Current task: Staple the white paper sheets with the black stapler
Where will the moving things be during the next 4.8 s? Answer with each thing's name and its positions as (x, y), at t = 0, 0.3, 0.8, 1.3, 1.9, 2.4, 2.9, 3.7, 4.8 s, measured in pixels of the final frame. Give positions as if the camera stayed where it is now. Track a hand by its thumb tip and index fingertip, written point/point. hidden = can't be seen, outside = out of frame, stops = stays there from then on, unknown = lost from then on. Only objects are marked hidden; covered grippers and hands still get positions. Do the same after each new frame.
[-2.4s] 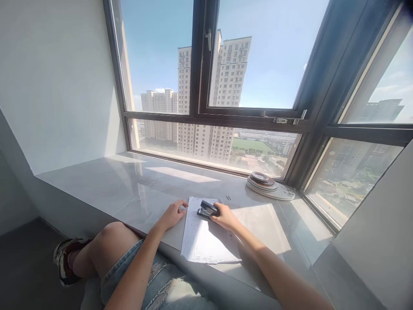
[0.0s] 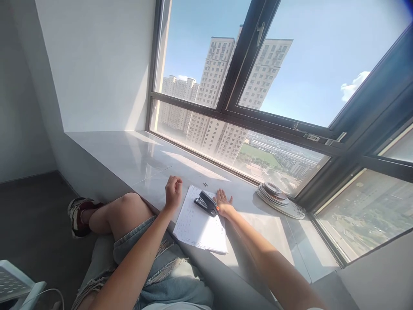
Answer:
black stapler: (206, 204) (206, 204) (206, 204) (244, 204) (242, 204) (242, 203) (257, 206) (259, 209) (256, 210)
white paper sheets: (201, 221) (217, 225) (218, 225) (221, 226) stops
left hand: (179, 183)/(181, 185) (182, 184)/(184, 186) (194, 197)/(197, 200) (208, 213)/(212, 206) stops
right hand: (215, 197)/(217, 190) (230, 202)/(231, 196) (241, 204)/(236, 204) (229, 213)/(227, 205) (231, 213)/(231, 205) (233, 212)/(229, 200) (251, 216)/(245, 209) (257, 219)/(252, 214) (243, 218)/(239, 214)

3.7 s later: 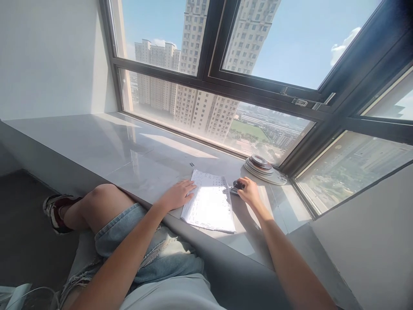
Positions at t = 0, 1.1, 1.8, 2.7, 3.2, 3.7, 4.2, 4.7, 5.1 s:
right hand: (243, 192)/(238, 188) (230, 193)/(225, 190) (231, 194)/(229, 193) (235, 179)/(241, 188) (234, 181)/(238, 192) (232, 182)/(234, 193) (228, 187)/(232, 190) stops

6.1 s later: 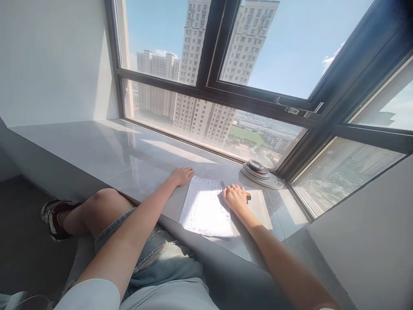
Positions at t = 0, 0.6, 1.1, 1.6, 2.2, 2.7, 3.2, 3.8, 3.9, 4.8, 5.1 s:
black stapler: (237, 195) (232, 190) (233, 192) (237, 193) (234, 179) (208, 194) stops
left hand: (193, 174)/(195, 170) (197, 181)/(201, 178) (202, 198)/(207, 194) (200, 198)/(206, 194) (205, 205)/(206, 187) (200, 200)/(200, 182) (202, 205)/(203, 194) (201, 203)/(200, 197) stops
right hand: (227, 188)/(229, 193) (228, 183)/(231, 193) (232, 182)/(236, 191) (237, 183)/(238, 190) (233, 181)/(234, 180) (209, 198)/(208, 191) (213, 207)/(211, 196) (223, 200)/(214, 191) (224, 200)/(214, 191) (222, 197)/(213, 191) (212, 203)/(211, 199)

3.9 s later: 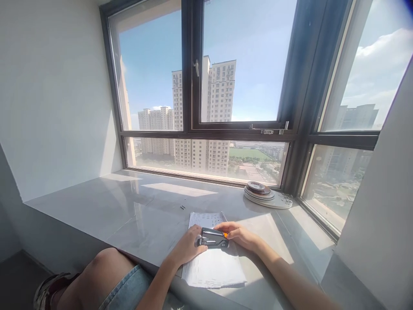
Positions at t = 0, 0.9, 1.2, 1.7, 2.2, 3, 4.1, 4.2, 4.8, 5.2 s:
black stapler: (213, 239) (211, 237) (211, 236) (216, 221) (208, 228) (220, 222) (213, 227) (214, 227) (217, 230) (217, 230)
strip of staples: hidden hidden hidden hidden hidden (193, 235) (207, 235) (208, 235) (240, 218) (239, 218)
left hand: (205, 247)/(204, 240) (205, 247)/(201, 241) (205, 246)/(202, 241) (192, 224)/(193, 222) (188, 227)/(195, 224) (193, 230)/(196, 226) (208, 238)/(208, 232) (207, 237)/(207, 232) (206, 235)/(203, 236) (200, 226)/(201, 226)
right hand: (229, 239)/(217, 230) (226, 235)/(215, 230) (217, 246)/(215, 240) (219, 227)/(217, 224) (219, 234)/(207, 228) (222, 227)/(220, 220) (210, 241)/(210, 240) (211, 239)/(211, 237) (241, 217)/(242, 220) (241, 220)/(239, 216)

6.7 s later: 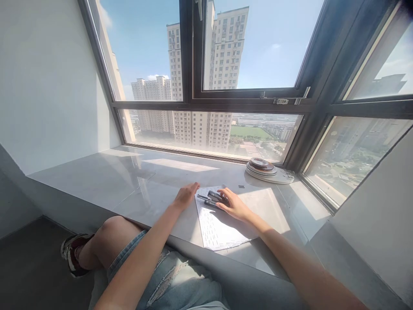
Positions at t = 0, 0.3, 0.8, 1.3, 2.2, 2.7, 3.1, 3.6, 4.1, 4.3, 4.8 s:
strip of staples: hidden (201, 189) hidden hidden hidden hidden (200, 190) (200, 196) stops
left hand: (196, 189)/(199, 190) (197, 193)/(203, 191) (195, 192)/(203, 189) (198, 189)/(202, 189) (196, 189)/(200, 185) (197, 189)/(199, 191) (200, 192)/(204, 192) (203, 197)/(204, 196) stops
right hand: (218, 204)/(216, 194) (219, 206)/(215, 197) (220, 206)/(216, 198) (219, 206)/(216, 198) (220, 205)/(218, 201) stops

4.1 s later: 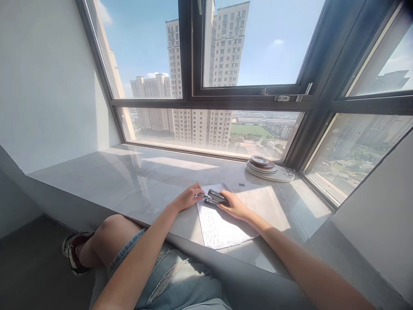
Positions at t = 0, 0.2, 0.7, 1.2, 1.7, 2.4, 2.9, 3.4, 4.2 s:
left hand: (203, 197)/(206, 196) (203, 197)/(206, 196) (203, 197)/(206, 196) (203, 198)/(204, 195) (194, 195)/(199, 190) (200, 195)/(201, 191) (200, 195)/(200, 192) (202, 197)/(203, 192) (200, 196)/(201, 197)

